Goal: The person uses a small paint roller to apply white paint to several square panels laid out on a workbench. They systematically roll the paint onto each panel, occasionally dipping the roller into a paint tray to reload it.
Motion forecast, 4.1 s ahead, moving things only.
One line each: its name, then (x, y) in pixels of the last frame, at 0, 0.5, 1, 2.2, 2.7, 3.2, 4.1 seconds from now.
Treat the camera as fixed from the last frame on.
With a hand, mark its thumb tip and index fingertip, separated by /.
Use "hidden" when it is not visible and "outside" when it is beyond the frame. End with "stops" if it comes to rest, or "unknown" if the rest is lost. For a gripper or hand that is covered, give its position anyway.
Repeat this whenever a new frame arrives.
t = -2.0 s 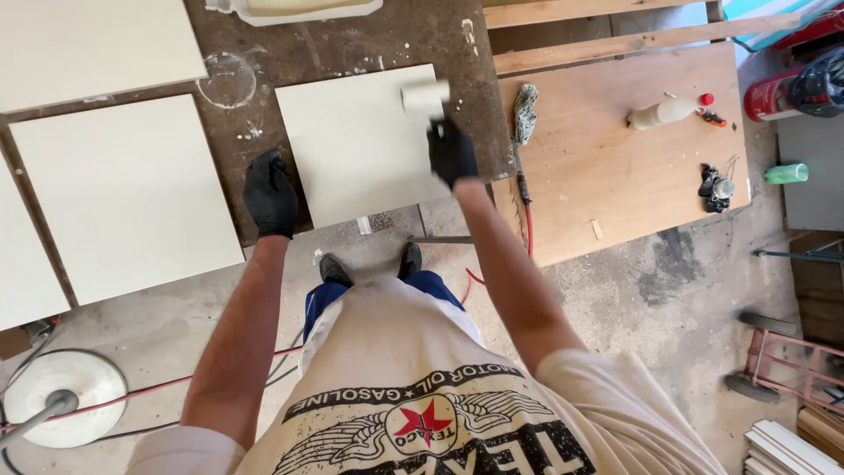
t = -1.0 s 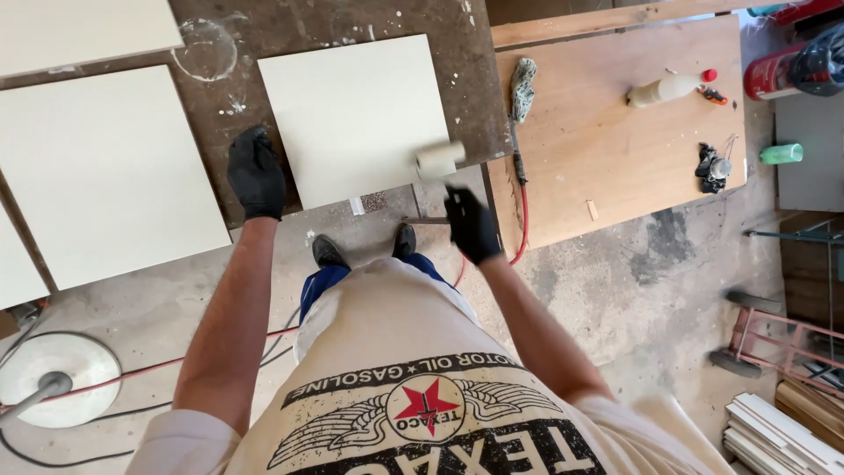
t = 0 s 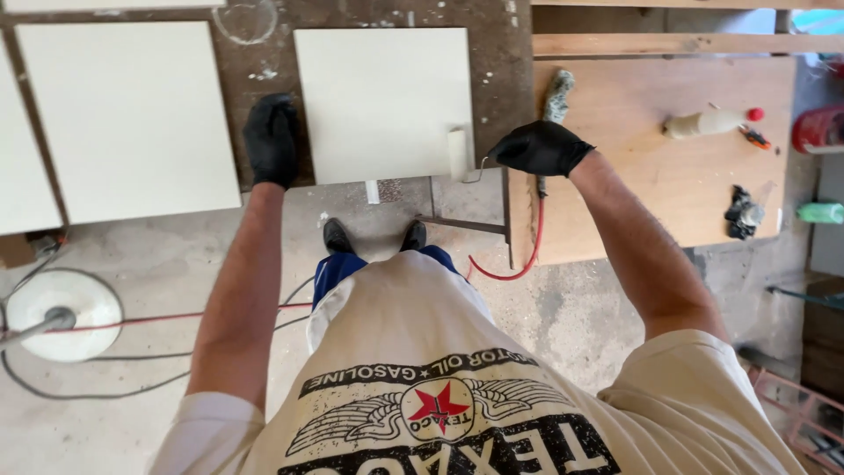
small white paint roller: (460, 156) (378, 167) (350, 164) (327, 140) (479, 124) (315, 124) (355, 92)
left hand: (285, 106)/(286, 93) (275, 106)/(282, 90) (275, 106)/(283, 93) (275, 107)/(274, 90) (275, 107)/(276, 90) (261, 103)/(263, 86) (270, 105)/(267, 82)
right hand: (498, 156)/(490, 150) (415, 174)/(413, 170) (388, 171)/(387, 169) (362, 140)/(361, 143) (522, 131)/(515, 125) (351, 124)/(349, 126) (388, 95)/(388, 92)

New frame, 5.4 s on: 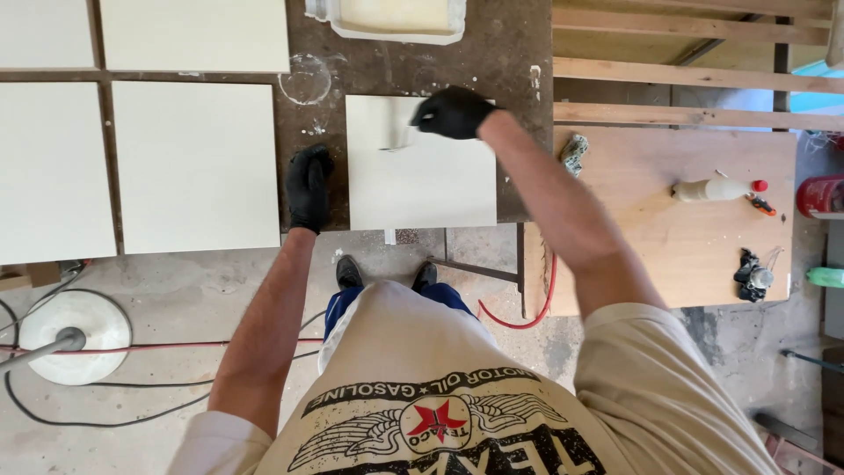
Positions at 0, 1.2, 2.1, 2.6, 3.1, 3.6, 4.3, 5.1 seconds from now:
small white paint roller: (389, 125) (438, 105) (426, 105) (504, 105) (492, 223) (469, 144) (443, 214) (425, 236)
left hand: (317, 159)/(322, 148) (320, 160)/(322, 150) (327, 160)/(329, 150) (288, 159)/(302, 143) (317, 159)/(317, 143) (311, 156)/(312, 138) (317, 153)/(322, 139) (334, 156)/(337, 139)
right hand: (417, 127)/(410, 127) (462, 104)/(462, 102) (454, 104)/(454, 108) (518, 135)/(515, 123) (496, 260)/(494, 245) (468, 173)/(465, 165) (446, 250)/(446, 236) (432, 278)/(433, 264)

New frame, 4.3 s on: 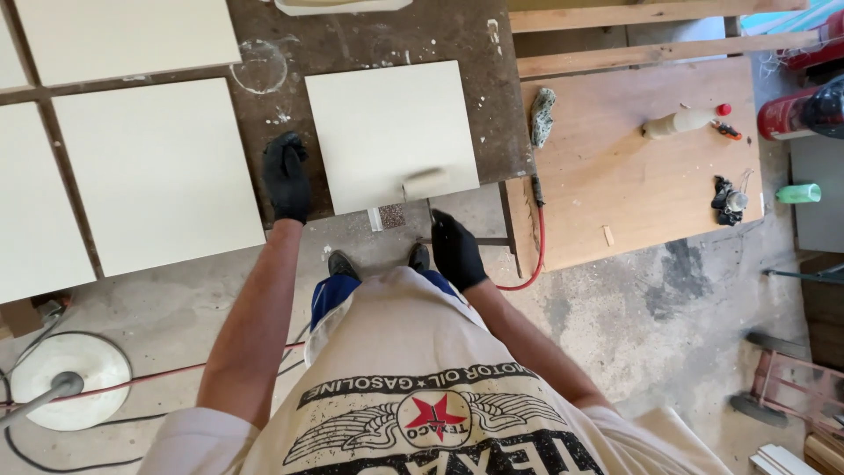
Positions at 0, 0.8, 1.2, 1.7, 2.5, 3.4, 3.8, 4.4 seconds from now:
small white paint roller: (426, 186) (411, 210) (303, 224) (99, 284) (32, 136) outside (20, 286) outside
left hand: (287, 146)/(290, 131) (306, 146)/(306, 129) (263, 292)/(263, 282) outside outside outside outside outside
right hand: (435, 221)/(432, 207) (425, 250)/(424, 236) (338, 267)/(327, 244) (133, 331)/(124, 303) (55, 167)/(50, 155) outside (29, 334)/(31, 311) outside

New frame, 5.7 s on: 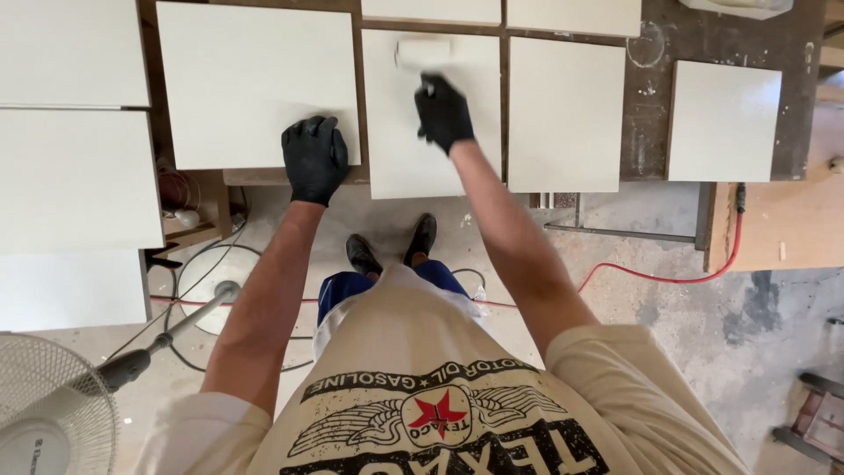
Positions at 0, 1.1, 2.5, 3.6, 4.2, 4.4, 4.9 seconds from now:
small white paint roller: (423, 55) (407, 190) (386, 99) (435, 177) (515, 160) (497, 159) (397, 167)
left hand: (336, 130)/(337, 120) (337, 132)/(339, 118) (333, 129)/(332, 108) (324, 128)/(323, 105) (316, 126)/(318, 103) (317, 128)/(317, 104) (325, 128)/(321, 104)
right hand: (421, 92)/(417, 75) (403, 235)/(409, 218) (380, 142)/(383, 127) (472, 185)/(464, 180) (554, 165)/(545, 158) (535, 164)/(526, 157) (429, 171)/(422, 165)

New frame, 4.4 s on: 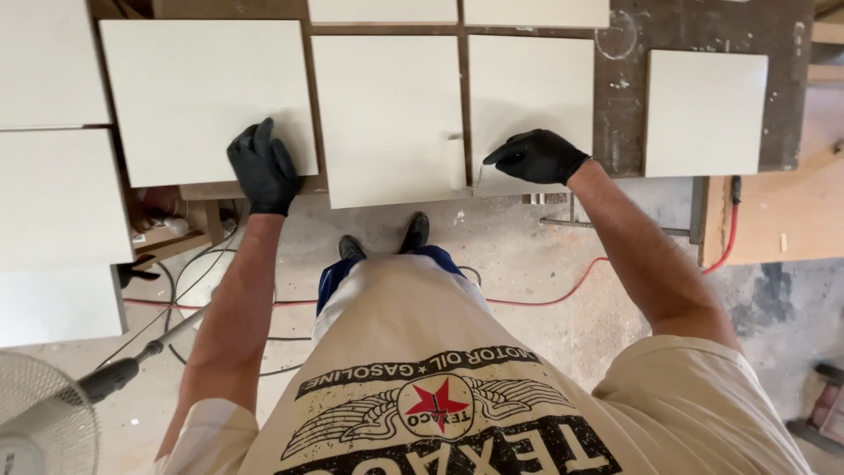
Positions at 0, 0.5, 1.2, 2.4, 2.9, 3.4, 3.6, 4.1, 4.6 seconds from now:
small white paint roller: (458, 164) (355, 176) (434, 133) (410, 74) (412, 106) (425, 126) (468, 111) (458, 104) (333, 112)
right hand: (496, 167)/(486, 161) (386, 179)/(380, 173) (470, 139)/(464, 132) (449, 122)/(442, 95) (433, 156)/(435, 134) (456, 153)/(455, 143) (506, 131)/(502, 121) (495, 111)/(490, 105) (370, 111)/(367, 106)

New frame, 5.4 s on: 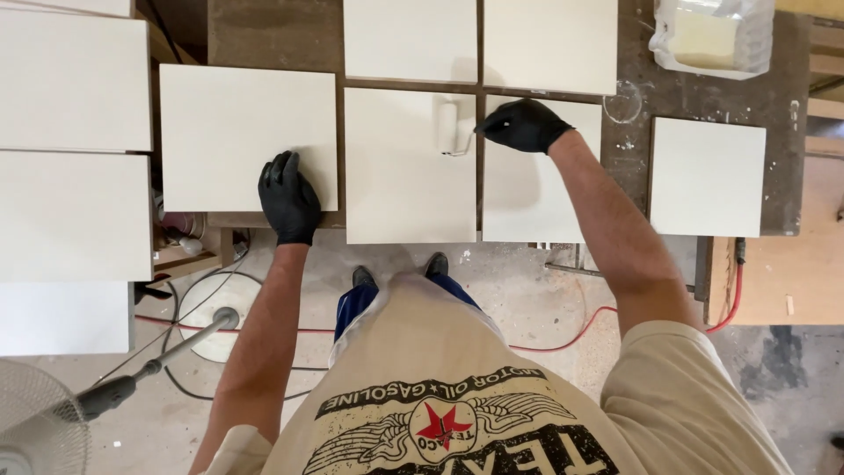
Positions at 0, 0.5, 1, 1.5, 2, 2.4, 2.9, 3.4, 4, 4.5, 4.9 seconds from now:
small white paint roller: (450, 128) (401, 126) (464, 106) (360, 104) (481, 61) (386, 53) (448, 52) (398, 62) (365, 40) outside (369, 83)
left hand: (295, 171)/(294, 149) (296, 171)/(295, 150) (293, 173)/(296, 154) (297, 176)/(298, 155) (295, 172)/(296, 153) (296, 176)/(297, 155) (298, 173)/(297, 153) (297, 174)/(295, 151) (282, 63)/(283, 45) (278, 73)/(283, 51) (288, 71)/(286, 49)
right hand: (482, 134)/(477, 128) (433, 129)/(430, 126) (499, 109)/(489, 106) (400, 103)/(391, 107) (520, 62)/(508, 64) (425, 53)/(414, 58) (487, 55)/(475, 58) (420, 98)/(414, 88) (367, 79)/(371, 61) outside (370, 130)/(369, 111)

